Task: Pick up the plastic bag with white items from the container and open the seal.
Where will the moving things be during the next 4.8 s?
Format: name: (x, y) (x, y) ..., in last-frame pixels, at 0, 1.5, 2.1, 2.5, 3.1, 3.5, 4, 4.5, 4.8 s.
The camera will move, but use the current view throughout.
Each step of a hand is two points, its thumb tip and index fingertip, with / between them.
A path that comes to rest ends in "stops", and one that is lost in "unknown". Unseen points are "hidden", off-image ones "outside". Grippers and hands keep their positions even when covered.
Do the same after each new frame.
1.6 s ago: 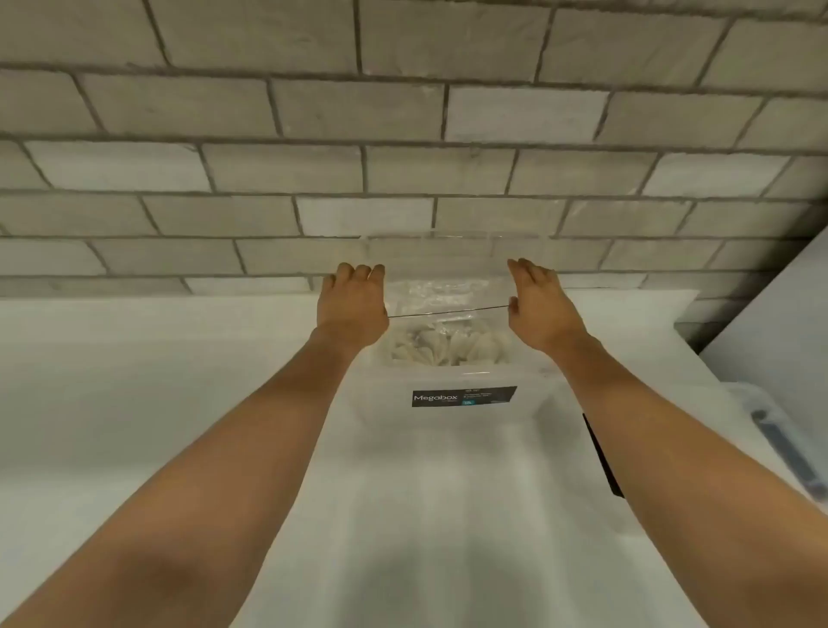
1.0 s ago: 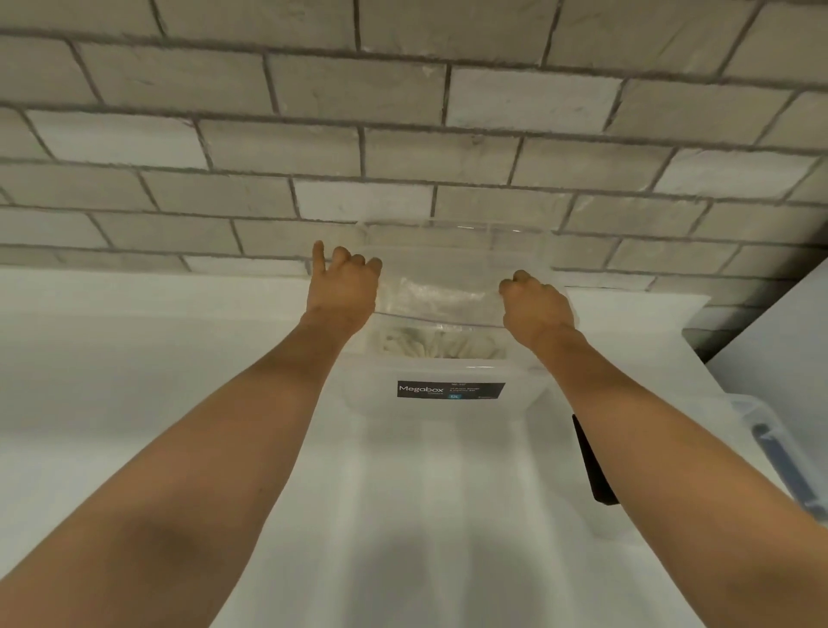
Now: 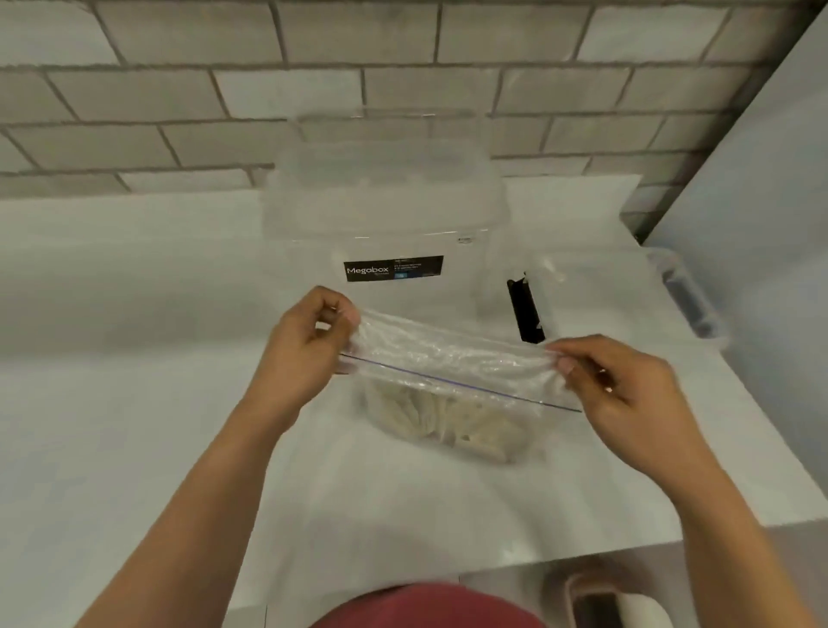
clear zip bag with blue seal: (453, 388) (455, 400) (473, 404) (470, 409) (472, 402) (475, 407) (484, 411) (500, 419) (502, 400)
left hand: (350, 315)/(355, 318) (458, 297)/(452, 301) (464, 287)/(467, 307) (455, 291)/(456, 312) (442, 298)/(438, 316) (478, 306)/(464, 330) (472, 314)/(471, 321) (502, 351)/(491, 337) (490, 353)/(486, 333)
right hand: (566, 365)/(546, 353) (439, 306)/(453, 287) (480, 290)/(477, 305) (476, 294)/(476, 311) (490, 286)/(492, 295) (480, 293)/(468, 308) (503, 335)/(511, 353) (499, 346)/(514, 359) (542, 345)/(548, 359)

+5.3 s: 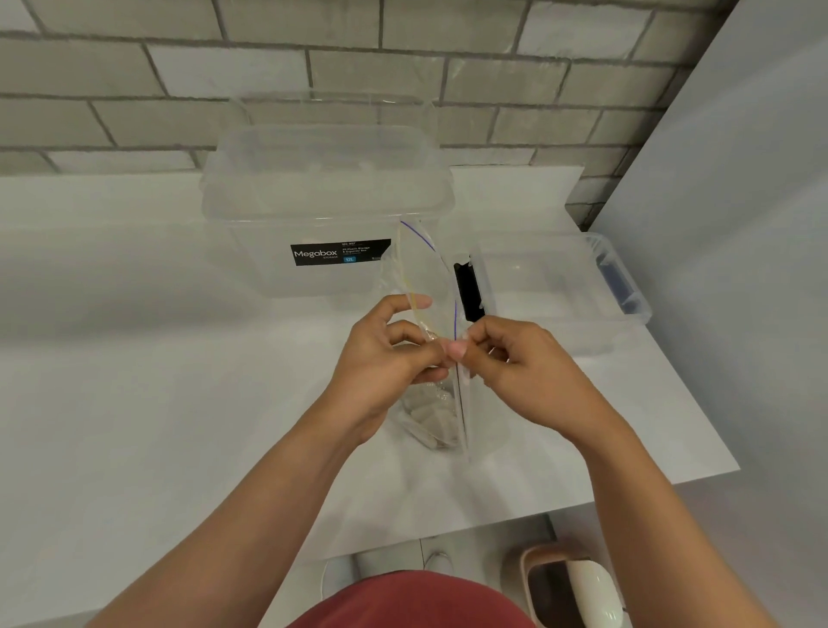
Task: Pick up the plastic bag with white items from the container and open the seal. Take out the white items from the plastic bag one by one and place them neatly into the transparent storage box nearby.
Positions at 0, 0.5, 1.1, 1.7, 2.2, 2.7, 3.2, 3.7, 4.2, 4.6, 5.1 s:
clear zip bag with blue seal: (433, 369) (429, 344) (436, 339) (444, 343) (417, 345) (388, 302) (375, 346) (382, 346) (370, 354) (385, 352) (395, 366)
left hand: (455, 349)/(435, 304) (460, 345)/(423, 299) (459, 341)/(426, 297) (454, 407)/(428, 318) (387, 271)/(362, 249) (352, 312)/(346, 267) (344, 331)/(299, 331) (341, 347)/(359, 328) (296, 358)/(366, 310) (315, 345)/(377, 312) (335, 377)/(388, 315)
right hand: (451, 341)/(463, 364) (457, 321)/(459, 341) (469, 330)/(465, 336) (521, 313)/(514, 326) (487, 297)/(478, 303) (477, 275)/(457, 253) (405, 333)/(423, 320) (424, 293)/(461, 335) (431, 345)/(413, 330) (447, 393)/(415, 371) (428, 400)/(426, 327)

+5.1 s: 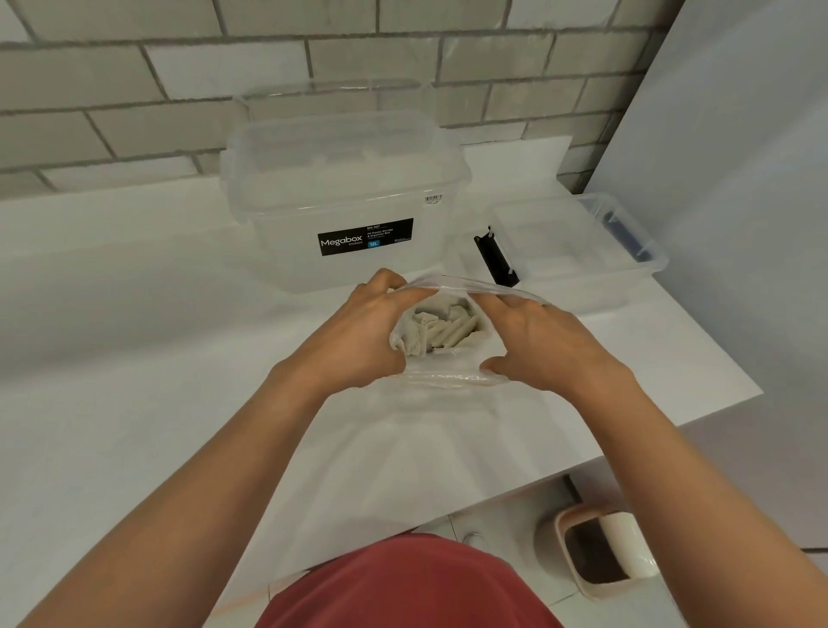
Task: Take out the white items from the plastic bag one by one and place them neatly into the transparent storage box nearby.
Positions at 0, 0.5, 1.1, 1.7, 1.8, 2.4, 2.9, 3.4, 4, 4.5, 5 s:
clear zip bag with blue seal: (448, 334) (447, 325) (451, 304) (482, 300) (478, 297) (473, 290) (476, 288) (477, 288) (470, 296) (463, 322) (457, 323)
white tea bag: hidden hidden (447, 285) (552, 215) (536, 235) (513, 260) (507, 253) (510, 251) (529, 231) stops
left hand: (392, 352)/(437, 284) (412, 346)/(437, 274) (404, 318)/(417, 237) (433, 318)/(440, 236) (427, 319)/(439, 235) (426, 308)/(439, 241) (426, 308)/(445, 241) (422, 307)/(444, 244) (417, 313)/(428, 256) (418, 349)/(441, 275) (445, 339)/(449, 282)
right hand: (482, 363)/(470, 294) (488, 306)/(470, 303) (479, 272)/(462, 266) (563, 202)/(556, 204) (545, 221)/(538, 223) (515, 240)/(503, 244) (506, 231)/(514, 232) (519, 234)/(505, 241) (526, 181)/(532, 184) (491, 309)/(475, 317) (469, 311)/(466, 312)

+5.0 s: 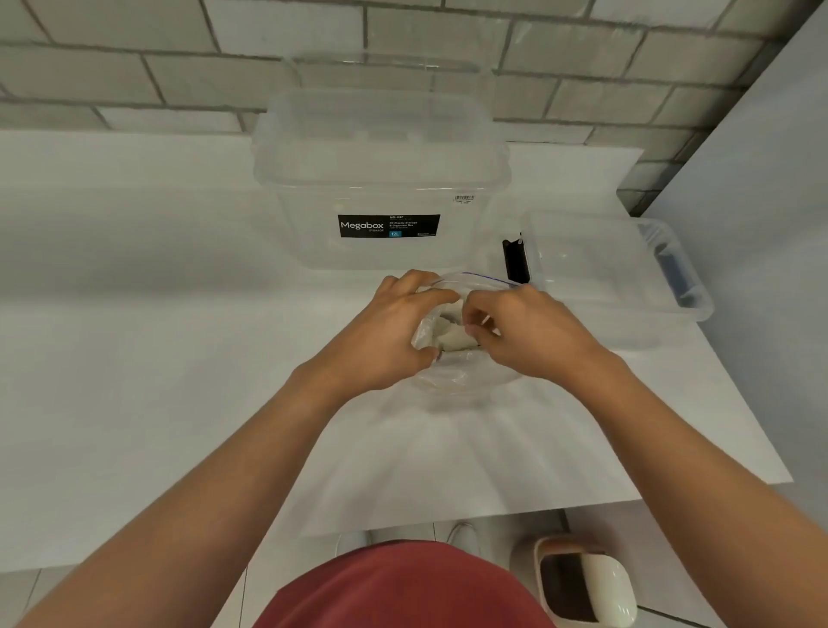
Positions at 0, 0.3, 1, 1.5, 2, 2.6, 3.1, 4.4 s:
clear zip bag with blue seal: (455, 337) (474, 340) (488, 322) (491, 320) (487, 315) (475, 324) (470, 347) (489, 339)
white tea bag: (455, 334) (468, 328) (585, 212) (537, 278) (537, 274) hidden hidden hidden
left hand: (439, 350)/(456, 291) (463, 340)/(460, 320) (451, 311)/(455, 270) (448, 311)/(456, 273) (447, 305)/(455, 266) (444, 319)/(455, 284) (457, 394)/(458, 291) (469, 310)/(469, 300)
right hand: (473, 325)/(470, 326) (469, 318)/(464, 314) (608, 199)/(605, 197) (542, 267)/(532, 266) (544, 262)/(538, 258) (508, 291)/(507, 292) (493, 342)/(485, 335) (505, 278)/(499, 276)

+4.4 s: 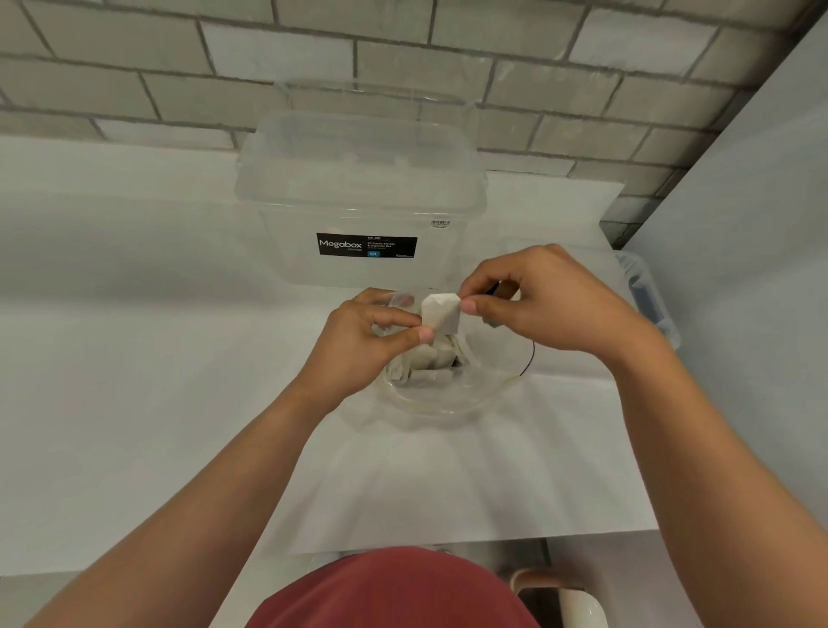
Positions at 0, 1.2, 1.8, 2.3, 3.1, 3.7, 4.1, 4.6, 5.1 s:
clear zip bag with blue seal: (450, 363) (455, 344) (452, 344) (443, 354) (452, 370) (458, 367) (458, 351) stops
white tea bag: (440, 313) (512, 302) hidden hidden hidden hidden hidden hidden hidden
white tea bag: hidden hidden hidden hidden (440, 350) (457, 324) (552, 251) (513, 313) hidden
left hand: (432, 333)/(433, 322) (411, 322)/(427, 285) (406, 330)/(426, 283) (394, 361)/(431, 295) (438, 358)/(434, 347) (459, 347)/(456, 339) (427, 332)/(439, 291) (419, 332)/(437, 291) (402, 331)/(432, 291)
right hand: (466, 303)/(459, 301) (524, 305)/(519, 298) (503, 270)/(502, 261) (457, 362)/(451, 352) (443, 329)/(428, 324) (472, 314)/(459, 306) (570, 242)/(570, 245) (517, 309)/(518, 304) (527, 267)/(528, 266)

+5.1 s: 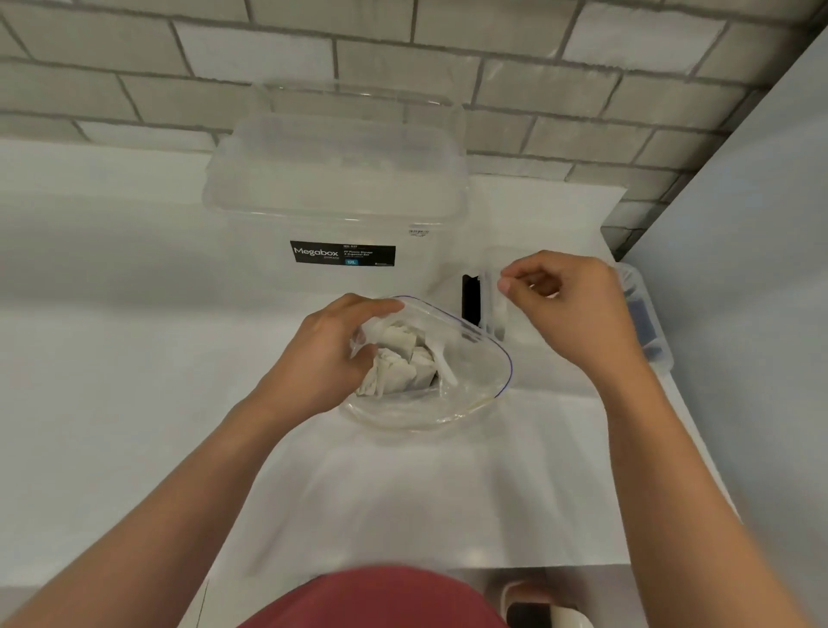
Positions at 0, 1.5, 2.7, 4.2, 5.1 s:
clear zip bag with blue seal: (424, 366) (416, 364) (414, 358) (396, 374) (412, 367)
white tea bag: hidden (457, 314) (507, 320) hidden hidden
white tea bag: hidden hidden hidden (401, 357) (544, 253)
left hand: (370, 346)/(401, 305) (351, 339)/(384, 291) (350, 340)/(380, 291) (363, 374)/(375, 317) (379, 355)/(384, 305)
right hand: (502, 282)/(503, 281) (493, 299)/(484, 294) (512, 310)/(513, 310) (429, 344)/(412, 338) (576, 242)/(570, 241)

